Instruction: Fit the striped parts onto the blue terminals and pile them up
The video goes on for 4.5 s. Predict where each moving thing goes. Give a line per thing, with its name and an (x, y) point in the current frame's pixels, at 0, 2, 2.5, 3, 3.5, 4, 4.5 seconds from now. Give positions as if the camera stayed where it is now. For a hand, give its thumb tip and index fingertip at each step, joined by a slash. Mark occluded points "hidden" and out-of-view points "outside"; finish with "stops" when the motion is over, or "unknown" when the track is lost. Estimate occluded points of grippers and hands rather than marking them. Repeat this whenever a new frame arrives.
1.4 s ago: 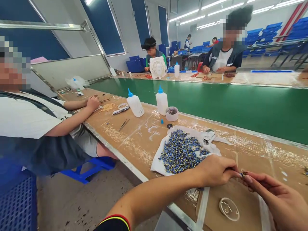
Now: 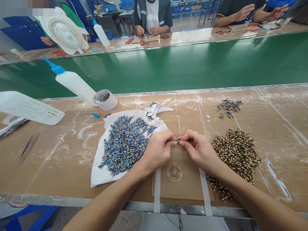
small blue and striped assembly: (178, 140) (171, 132) (171, 128) (172, 132) (172, 138) stops
right hand: (180, 142)/(182, 146) (172, 135)/(175, 134) (173, 127)/(173, 128) (173, 131)/(174, 134) (172, 139)/(176, 145) (173, 135)/(175, 140) (174, 137)/(174, 142)

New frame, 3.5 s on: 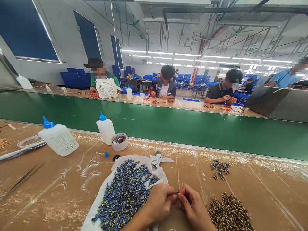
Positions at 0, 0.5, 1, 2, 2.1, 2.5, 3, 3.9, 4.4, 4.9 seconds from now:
small blue and striped assembly: (177, 192) (178, 189) (178, 189) (179, 188) (179, 188) (207, 168) hidden hidden hidden hidden
small blue terminal: hidden hidden hidden hidden hidden hidden hidden (175, 188) (179, 197) (178, 197)
left hand: (174, 198)/(175, 208) (178, 191)/(176, 204) (177, 192)/(176, 205) (177, 190)/(177, 199) (177, 189)/(178, 196) (158, 169)/(160, 166) (144, 172)/(145, 175) (175, 188)/(178, 190) (181, 200)/(178, 199) (179, 195)/(179, 198)
right hand: (178, 192)/(180, 203) (180, 187)/(180, 195) (181, 189)/(180, 197) (181, 189)/(180, 191) (180, 190)/(179, 190) (206, 168)/(207, 171) (229, 161)/(227, 162) (206, 184)/(202, 184) (181, 224)/(180, 227) (178, 229)/outside

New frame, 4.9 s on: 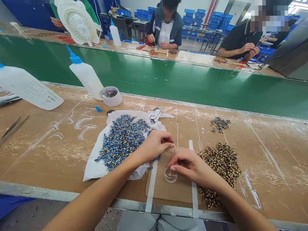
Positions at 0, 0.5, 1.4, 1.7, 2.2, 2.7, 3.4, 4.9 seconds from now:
wooden toothpick: (170, 172) (173, 170) (178, 168) (191, 141) (184, 145) (184, 145) (184, 147) (185, 145)
small blue terminal: (173, 146) (174, 137) (178, 142) (181, 146) stops
left hand: (173, 145)/(173, 147) (173, 138)/(176, 139) (177, 143)/(181, 145) (179, 148)/(183, 149) (179, 151)/(183, 153) (180, 152)/(182, 155) (180, 152)/(183, 155) (178, 150)/(183, 151)
right hand: (170, 168)/(171, 171) (171, 172)/(171, 174) (182, 160)/(183, 164) (198, 137)/(197, 138) (190, 142)/(189, 142) (188, 143)/(187, 143) (187, 146)/(187, 147) (191, 143)/(191, 142)

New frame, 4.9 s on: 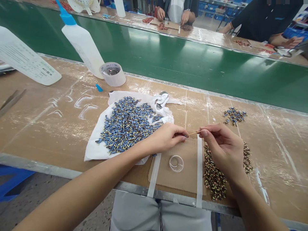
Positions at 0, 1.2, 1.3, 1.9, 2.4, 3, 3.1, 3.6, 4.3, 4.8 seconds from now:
wooden toothpick: (193, 133) (192, 134) (194, 137) (174, 159) stops
small brown and yellow striped part: hidden hidden hidden hidden hidden (205, 129) (200, 129) (193, 130) (191, 133) (191, 136)
left hand: (185, 139)/(190, 140) (185, 140)/(190, 142) (184, 139)/(190, 141) (184, 135)/(186, 136) (185, 135)/(186, 137) (189, 134)/(191, 135) (190, 135)/(191, 135) (189, 134)/(189, 137) (185, 134)/(184, 137) (183, 135)/(183, 139)
right hand: (202, 132)/(201, 131) (200, 134)/(199, 134) (201, 137)/(200, 137) (218, 128)/(215, 129) (223, 136)/(219, 138) (207, 131)/(208, 132) (201, 132)/(203, 133) (194, 134)/(194, 135) (191, 136)/(193, 140) (191, 140)/(192, 143)

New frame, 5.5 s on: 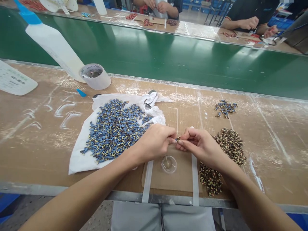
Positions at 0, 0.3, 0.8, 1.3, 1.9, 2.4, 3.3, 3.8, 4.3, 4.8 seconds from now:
small blue terminal: (175, 140) (175, 140) (178, 131) (175, 130) (176, 134) (175, 133) hidden hidden hidden hidden
small brown and yellow striped part: (179, 138) (177, 138) (181, 129) (178, 129) (178, 132) (177, 132) hidden hidden hidden hidden
small blue terminal: hidden hidden hidden hidden hidden hidden hidden (153, 116) (154, 115) (167, 127)
left hand: (171, 140)/(171, 145) (170, 140)/(171, 146) (175, 132)/(177, 136) (173, 131)/(170, 140) (169, 136)/(168, 141) (168, 137)/(168, 142) (140, 124)/(138, 126) (155, 118)/(151, 118) (153, 117)/(155, 118) (166, 127)/(170, 128)
right hand: (179, 142)/(182, 146) (177, 141)/(181, 145) (181, 131)/(183, 133) (180, 129)/(179, 131) (178, 134)/(180, 139) (179, 135)/(180, 140) (231, 104)/(229, 101) (227, 104)/(223, 103) (215, 109)/(211, 108) (186, 129)/(181, 130)

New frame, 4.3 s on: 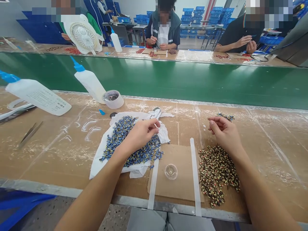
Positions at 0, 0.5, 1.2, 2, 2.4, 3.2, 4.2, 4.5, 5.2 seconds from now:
wooden toothpick: (170, 170) (170, 170) (171, 170) (172, 173) (185, 143) (183, 143) (181, 146) (181, 147) (169, 170)
small blue terminal: (158, 128) (170, 138) (172, 137) (175, 143) (179, 147) (178, 146) (177, 148) (178, 149) (177, 146)
left hand: (158, 130)/(160, 130) (169, 137)/(172, 139) (172, 138)/(176, 136) (174, 145)/(177, 143) (181, 152)/(181, 150) (181, 152)/(180, 151) (180, 153)/(176, 153) (181, 153)/(178, 153) (178, 150)/(177, 149)
right hand: (210, 122)/(208, 120) (185, 139)/(182, 140) (169, 165)/(170, 168) (171, 170)/(173, 173) (190, 141)/(190, 141) (186, 143)/(186, 143) (184, 147)/(184, 149) (184, 148)/(185, 151) (179, 168)/(170, 166)

